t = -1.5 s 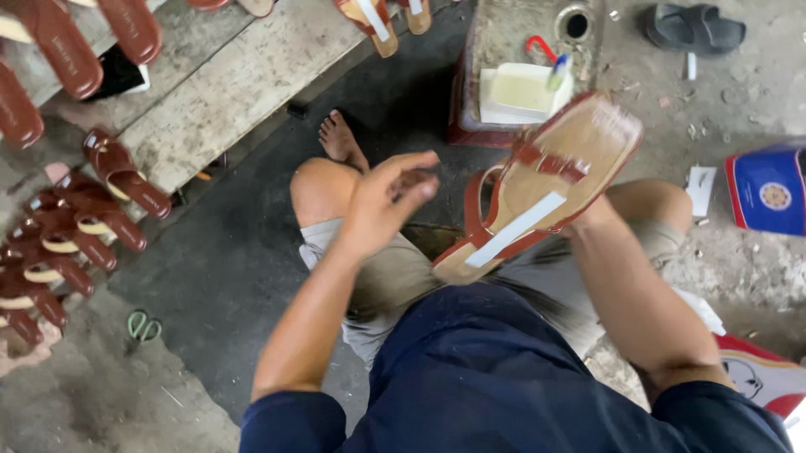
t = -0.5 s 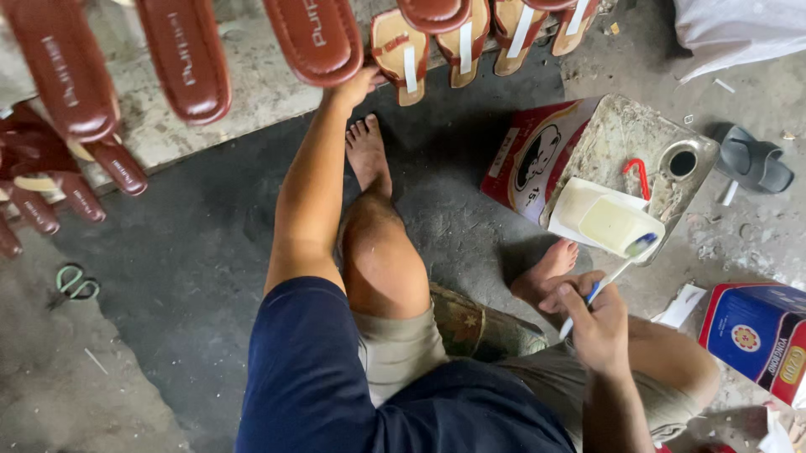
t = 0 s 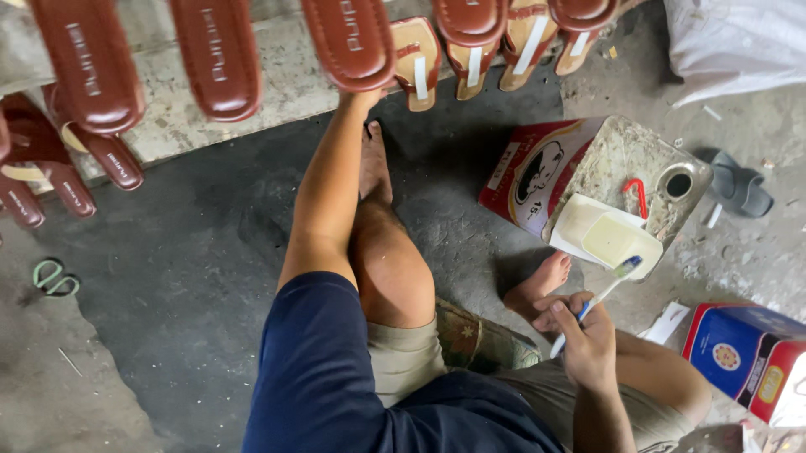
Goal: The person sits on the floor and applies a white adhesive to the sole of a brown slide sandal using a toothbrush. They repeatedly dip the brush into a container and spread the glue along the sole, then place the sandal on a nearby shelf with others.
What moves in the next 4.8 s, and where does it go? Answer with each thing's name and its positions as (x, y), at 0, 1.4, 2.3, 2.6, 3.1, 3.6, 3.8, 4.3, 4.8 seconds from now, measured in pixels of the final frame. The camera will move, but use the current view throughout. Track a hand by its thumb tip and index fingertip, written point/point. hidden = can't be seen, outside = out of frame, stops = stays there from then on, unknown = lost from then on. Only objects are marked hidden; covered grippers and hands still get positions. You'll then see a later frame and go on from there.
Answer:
blue and white toothbrush: (594, 302) (631, 321) (644, 269) (648, 256) (602, 371) (609, 413) (618, 381) (604, 421) (607, 436)
brown sandal with tan sole: hidden (558, 261) (510, 369) (518, 331) (599, 375) (611, 396) (627, 414) (622, 401) (626, 434)
left hand: (396, 44)/(385, 35) (509, 359)/(501, 301) (487, 319)/(506, 323) (522, 368)/(501, 290) (569, 428)/(591, 406) (580, 442)/(612, 435) outside (595, 442)/(625, 436) outside/(636, 434)
right hand: (561, 306)/(568, 309) (555, 341)/(581, 346) (654, 224)/(649, 211) (683, 285)/(677, 271) (623, 402)/(625, 390) (640, 432)/(654, 435) (646, 414)/(656, 411) (630, 440)/(640, 441) (634, 451)/outside

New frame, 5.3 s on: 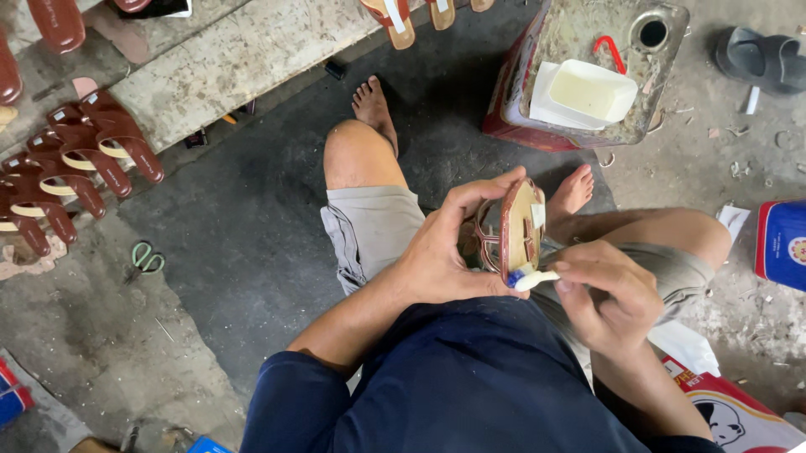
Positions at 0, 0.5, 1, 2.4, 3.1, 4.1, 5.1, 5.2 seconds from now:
blue and white toothbrush: (539, 278) (546, 244) (557, 212) (548, 245) (540, 238) (586, 163) (539, 235) (539, 237)
brown sandal with tan sole: (519, 233) (521, 234) (517, 260) (505, 253) (479, 251) (468, 210) (499, 218) (498, 214)
left hand: (521, 295)/(503, 188) (512, 286)/(512, 181) (498, 250)/(526, 181) (482, 206)/(514, 158) (465, 210)/(491, 182) (459, 221)/(431, 140) (492, 249)/(453, 133) (494, 241)/(447, 130)
right hand: (560, 270)/(568, 263) (567, 243)/(577, 237) (581, 216)/(592, 211) (575, 232)/(581, 235) (566, 248)/(566, 240) (612, 181)/(611, 166) (560, 238)/(564, 226) (561, 243)/(568, 230)

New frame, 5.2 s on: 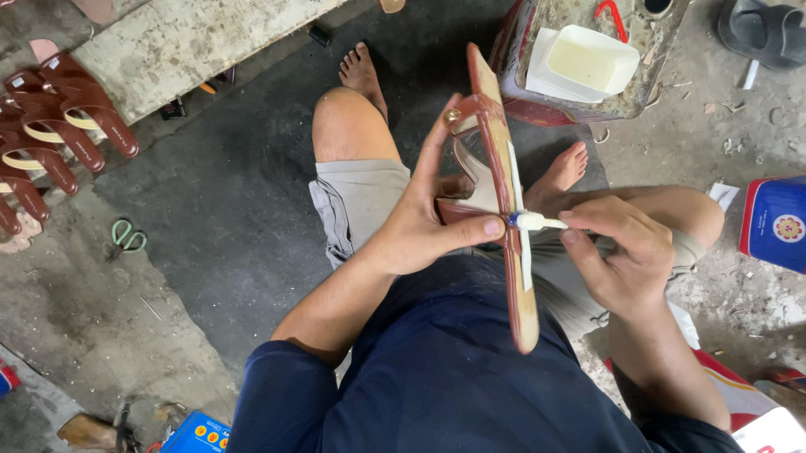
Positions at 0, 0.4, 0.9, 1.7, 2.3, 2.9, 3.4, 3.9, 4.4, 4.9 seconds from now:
blue and white toothbrush: (543, 221) (553, 216) (552, 226) (574, 292) (594, 76) (608, 134) (528, 206) (531, 228) (592, 142) (585, 160)
brown sandal with tan sole: (502, 198) (499, 182) (483, 172) (504, 156) (490, 152) (477, 150) (506, 147) (502, 153) (536, 188) (525, 223)
left hand: (498, 226)/(450, 104) (505, 221)/(439, 93) (495, 209)/(415, 95) (459, 144)/(431, 105) (496, 182)/(460, 123) (479, 179)/(463, 156) (496, 187)/(494, 192) (499, 187)/(496, 163) (515, 230)/(531, 160) (514, 228)/(538, 151)
right hand: (566, 228)/(574, 215) (581, 225)/(588, 215) (580, 236)/(585, 227) (555, 229)/(585, 229) (611, 100)/(612, 84) (630, 151)/(626, 136) (548, 222)/(550, 205) (549, 235)/(557, 225) (598, 171)/(609, 157) (591, 180)/(605, 168)

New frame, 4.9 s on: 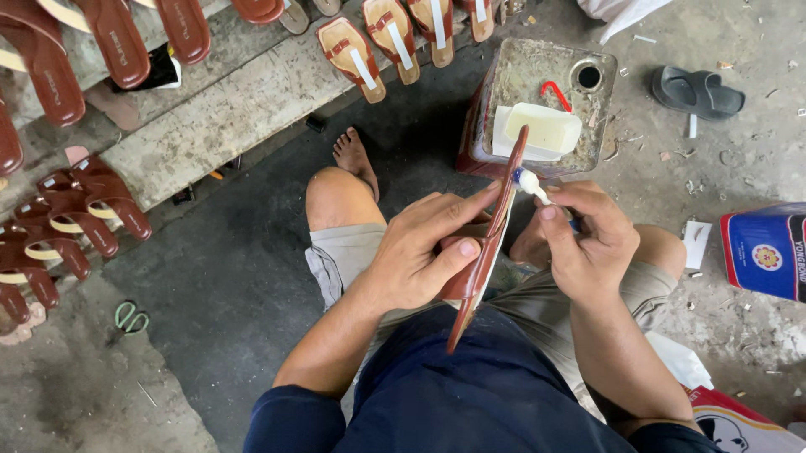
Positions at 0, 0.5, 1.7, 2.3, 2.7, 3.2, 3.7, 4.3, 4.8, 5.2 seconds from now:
blue and white toothbrush: (539, 193) (526, 212) (593, 132) (564, 115) (549, 106) (543, 169) (611, 168) (516, 221) (505, 211) (508, 214)
brown sandal with tan sole: (489, 242) (465, 243) (512, 198) (559, 186) (511, 197) (470, 172) (386, 83) (270, 89) (279, 90) (290, 92)
left hand: (479, 246)/(492, 184) (465, 228)/(488, 171) (454, 199)/(456, 145) (457, 189)/(460, 159) (475, 200)/(489, 199) (436, 186)/(466, 171) (379, 106)/(388, 91) (294, 104)/(299, 100) (306, 95)/(273, 86) (309, 101)/(302, 107)
right hand: (547, 208)/(555, 198) (540, 218)/(549, 211) (504, 225)/(525, 178) (557, 177)/(543, 162) (531, 192)/(519, 178) (565, 174)/(575, 171) (623, 193)/(633, 186) (531, 237)/(530, 231) (519, 225)/(520, 219) (522, 231)/(523, 226)

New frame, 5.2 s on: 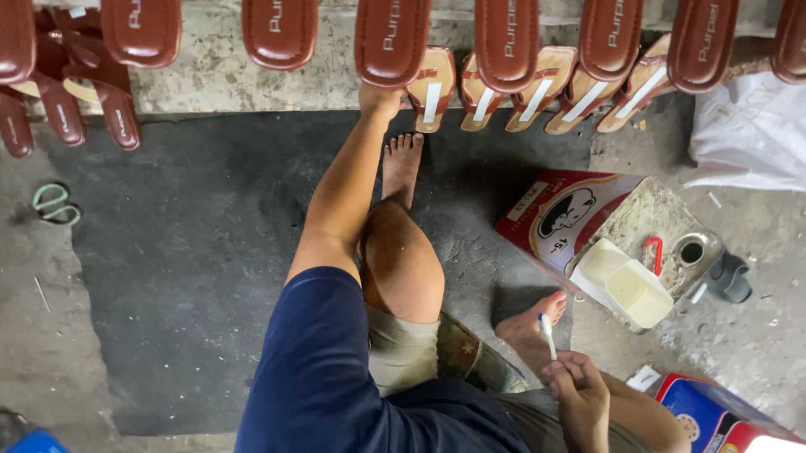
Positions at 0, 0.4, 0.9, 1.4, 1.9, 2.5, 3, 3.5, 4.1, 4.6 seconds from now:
blue and white toothbrush: (549, 337) (540, 334) (526, 300) (529, 325) (539, 327) (545, 322) (555, 320) (542, 310) (671, 423) outside
brown sandal with tan sole: (431, 88) outside stops
bunch of brown sandals: (66, 94) (66, 94) (66, 94) (73, 138) (217, 319) outside stops
bunch of brown sandals: outside outside outside outside outside hidden hidden (256, 276) (347, 414) (347, 414)
brown sandal with tan sole: hidden hidden hidden hidden hidden hidden hidden (255, 303) (560, 308) (636, 432)
left hand: (415, 71)/(397, 65) (399, 70)/(405, 77) (306, 192)/(304, 183) (173, 93)/(38, 88) unknown
right hand: (556, 366)/(556, 358) (544, 363)/(551, 355) (524, 320)/(525, 313) (507, 326)/(520, 337) (510, 310)/(518, 312) (504, 278)/(510, 279) (513, 296)/(518, 298) (525, 322)/(526, 320) (615, 451)/(621, 432) outside

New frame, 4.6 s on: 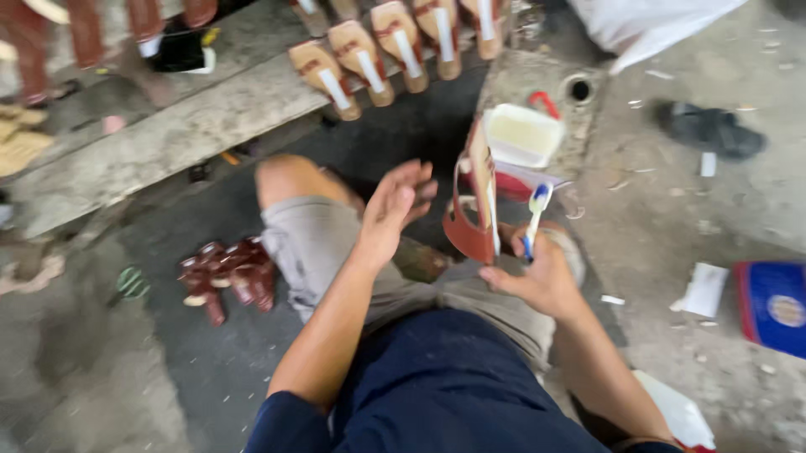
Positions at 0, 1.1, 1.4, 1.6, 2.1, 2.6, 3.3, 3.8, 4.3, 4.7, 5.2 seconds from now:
blue and white toothbrush: (534, 221) (581, 168) (593, 155) (553, 179) (466, 223) (464, 256) (463, 244) (463, 239) (465, 259) (483, 219) (483, 206)
brown sandal with tan sole: (476, 195) (410, 235) (392, 216) (407, 196) (418, 181) (426, 193) (431, 225) (428, 238) (422, 228) (403, 251) (415, 265)
left hand: (429, 201)/(432, 172) (415, 266)/(393, 206) (405, 250)/(372, 193) (422, 243)/(385, 196) (439, 247)/(419, 220) (441, 257)/(417, 220) (438, 283)/(410, 220) (432, 293)/(409, 209) (422, 275)/(409, 186) (375, 256)/(431, 190) (396, 304)/(431, 210)
right hand: (484, 272)/(522, 253) (578, 133)/(571, 123) (609, 165)/(607, 157) (568, 199)/(569, 190) (490, 245)/(490, 232) (480, 261)/(480, 250) (482, 254)/(484, 246) (484, 247)/(487, 241) (488, 262)/(490, 254) (494, 235)/(499, 221) (491, 220)/(497, 211)

